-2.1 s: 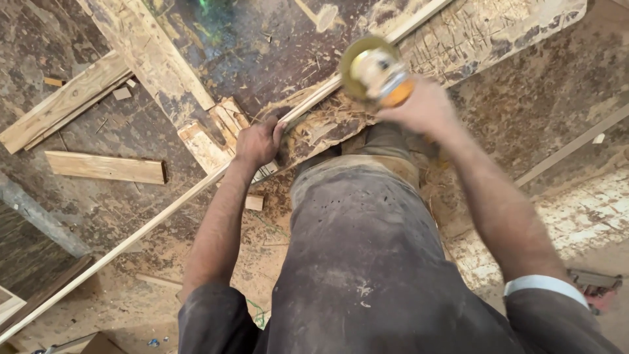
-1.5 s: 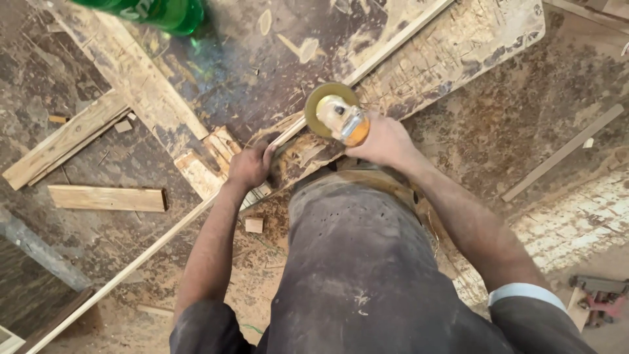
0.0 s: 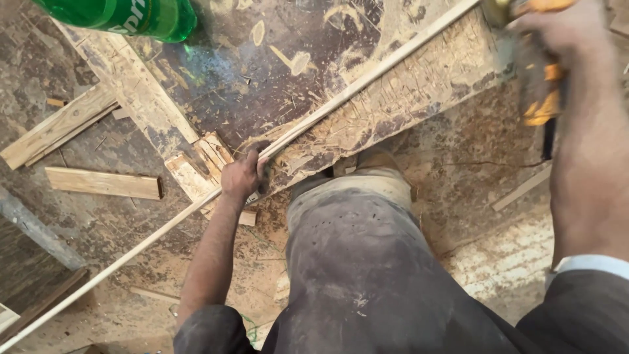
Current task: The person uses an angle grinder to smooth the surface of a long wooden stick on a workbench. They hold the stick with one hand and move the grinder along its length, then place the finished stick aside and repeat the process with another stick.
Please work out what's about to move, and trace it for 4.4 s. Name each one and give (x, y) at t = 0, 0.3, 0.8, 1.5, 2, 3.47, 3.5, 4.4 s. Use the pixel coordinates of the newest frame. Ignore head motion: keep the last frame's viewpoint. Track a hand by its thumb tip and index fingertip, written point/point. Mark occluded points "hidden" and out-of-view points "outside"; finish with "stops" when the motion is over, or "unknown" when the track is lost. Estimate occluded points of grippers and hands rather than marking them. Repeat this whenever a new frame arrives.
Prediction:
orange angle grinder: (538, 49) (498, 61) (459, 81) (378, 123) outside (438, 102) (438, 103) (530, 67)
long thin wooden stick: (300, 128) (297, 126) (296, 126) (297, 129) (302, 127) (307, 121) (306, 122) (311, 122)
left hand: (265, 158)/(259, 152) (262, 155)/(253, 157) (260, 158)/(258, 150) (259, 153)/(262, 149) (261, 159)/(261, 147) (286, 142)/(277, 144) (286, 142)/(277, 144) (277, 149)/(267, 151)
right hand: (507, 25)/(525, 16) (470, 69)/(487, 48) (439, 102)/(458, 83) (371, 145)/(387, 119) outside (410, 112)/(424, 98) (414, 108)/(428, 96) (509, 41)/(523, 28)

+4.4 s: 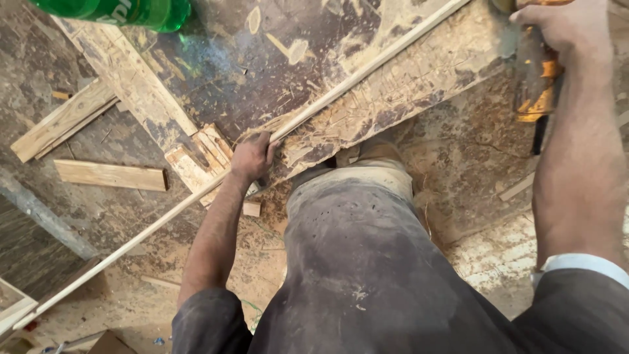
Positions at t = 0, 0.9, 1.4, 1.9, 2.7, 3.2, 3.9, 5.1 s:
orange angle grinder: (536, 49) (415, 97) (358, 120) (535, 38) outside outside (565, 163) (586, 4)
long thin wooden stick: (310, 112) (316, 112) (299, 119) (312, 102) (315, 108) (324, 86) (332, 87) (323, 117)
left hand: (275, 141)/(266, 143) (275, 148)/(265, 149) (275, 143)/(267, 142) (274, 135)/(265, 143) (260, 152)/(255, 141) (281, 131)/(266, 125) (356, 73)/(346, 73) (288, 151)/(276, 152)

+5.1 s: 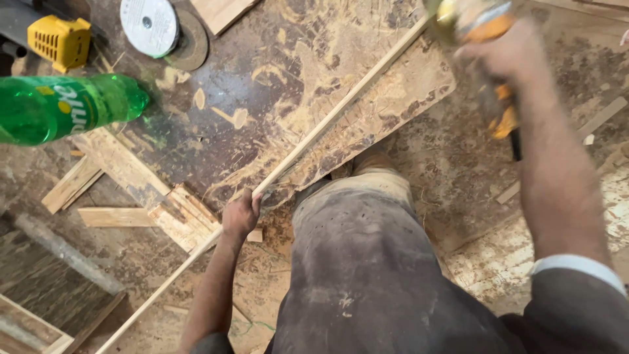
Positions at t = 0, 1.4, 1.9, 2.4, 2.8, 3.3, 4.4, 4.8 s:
orange angle grinder: (488, 49) (521, 12) (381, 110) (524, 14) (370, 120) outside (417, 133) (389, 122)
long thin wooden stick: (290, 160) (284, 161) (279, 158) (284, 158) (283, 160) (281, 155) (279, 151) (280, 157)
left hand: (260, 195)/(251, 197) (253, 198)/(243, 198) (250, 193)/(244, 197) (253, 192)/(254, 202) (252, 190)/(249, 211) (253, 186)/(251, 192) (263, 169)/(254, 168) (260, 179)/(252, 177)
right hand: (457, 62)/(472, 49) (484, 37)/(500, 23) (378, 133)/(392, 104) (492, 8)/outside (370, 141)/(384, 112) outside (396, 148)/(407, 131) (378, 143)/(395, 118)

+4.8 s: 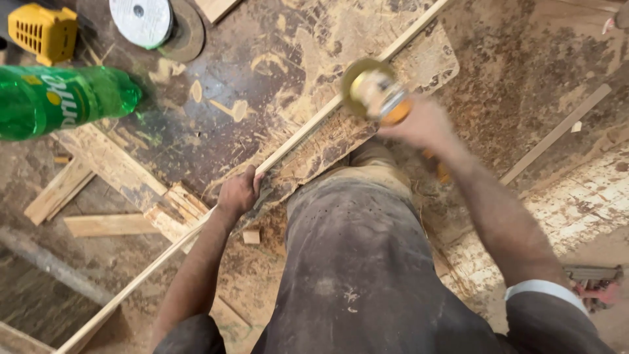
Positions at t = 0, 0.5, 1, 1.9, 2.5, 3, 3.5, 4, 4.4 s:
orange angle grinder: (393, 110) (398, 100) (508, 31) outside (444, 61) (558, 36) (457, 102) (379, 121) (457, 47)
long thin wooden stick: (280, 152) (281, 151) (281, 150) (275, 154) (279, 149) (287, 143) (285, 136) (290, 138) (289, 139)
left hand: (261, 175)/(252, 174) (261, 172)/(257, 173) (255, 175)/(250, 180) (246, 185)/(238, 185) (250, 176)/(244, 181) (266, 168)/(255, 166) (277, 152)/(263, 157) (284, 153)/(271, 159) (282, 156)/(269, 162)
right hand: (382, 132)/(398, 106) (389, 125)/(404, 102) (473, 44)/(487, 30) outside (431, 83)/(447, 61) (544, 17)/outside (435, 112)/(444, 94) (370, 145)/(384, 119) (435, 68)/(446, 50)

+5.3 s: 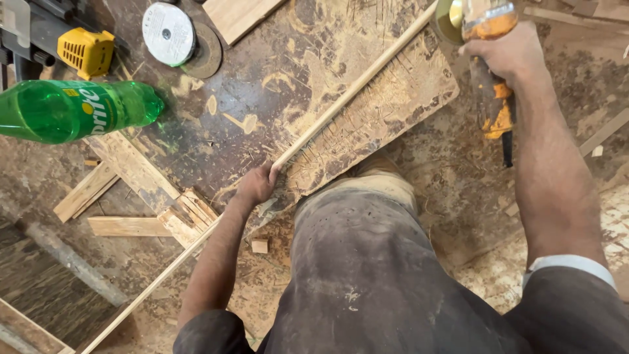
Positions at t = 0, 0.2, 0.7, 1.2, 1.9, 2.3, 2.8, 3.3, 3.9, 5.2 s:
orange angle grinder: (491, 54) (444, 84) (453, 74) (552, 87) (503, 162) (486, 187) (457, 179) (386, 167) (363, 89) (346, 103)
long thin wooden stick: (291, 152) (293, 152) (295, 155) (304, 124) (256, 160) (230, 120) (216, 128) (216, 128) (216, 128) (233, 111)
left hand: (277, 167)/(273, 172) (279, 168)/(272, 170) (285, 170)/(272, 173) (314, 124)/(302, 120) (243, 181)/(231, 171) (248, 121)/(240, 109) (405, 208)/(421, 167) (374, 210)/(369, 167) (408, 127)/(394, 103) (174, 181)/(165, 178)
right hand: (461, 61)/(476, 48) (425, 108)/(437, 90) (433, 100)/(447, 80) (557, 68)/(581, 41) (526, 143)/(536, 124) (508, 161)/(524, 140) (506, 141)/(507, 112) (432, 121)/(427, 108) (375, 62)/(354, 61) (338, 119)/(382, 90)

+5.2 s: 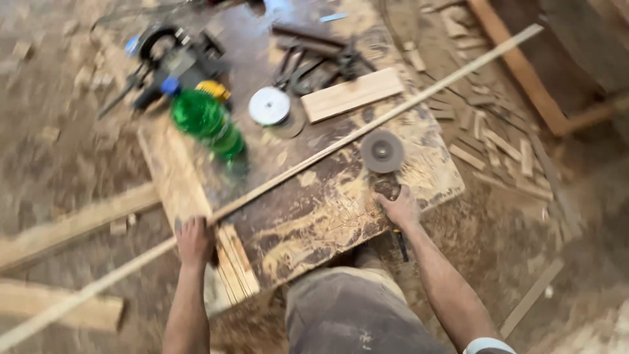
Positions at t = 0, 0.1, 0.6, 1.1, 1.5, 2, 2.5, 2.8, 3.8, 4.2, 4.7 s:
long thin wooden stick: (290, 174) (280, 177) (291, 157) (418, 175) (496, 244) outside outside (595, 288) outside outside outside
left hand: (213, 220)/(206, 216) (210, 219)/(205, 216) (210, 213)/(209, 218) (333, 298)/(326, 288) (524, 259)/(506, 256) outside outside (609, 323)/(597, 339) outside (610, 180)/(584, 170) (491, 167)/(470, 173)
right hand: (373, 196)/(406, 184) (375, 203)/(409, 187) (376, 209)/(408, 196) (382, 220)/(416, 206) (401, 326)/(412, 291) (526, 314)/(506, 309) outside outside (607, 304)/(605, 317) outside outside

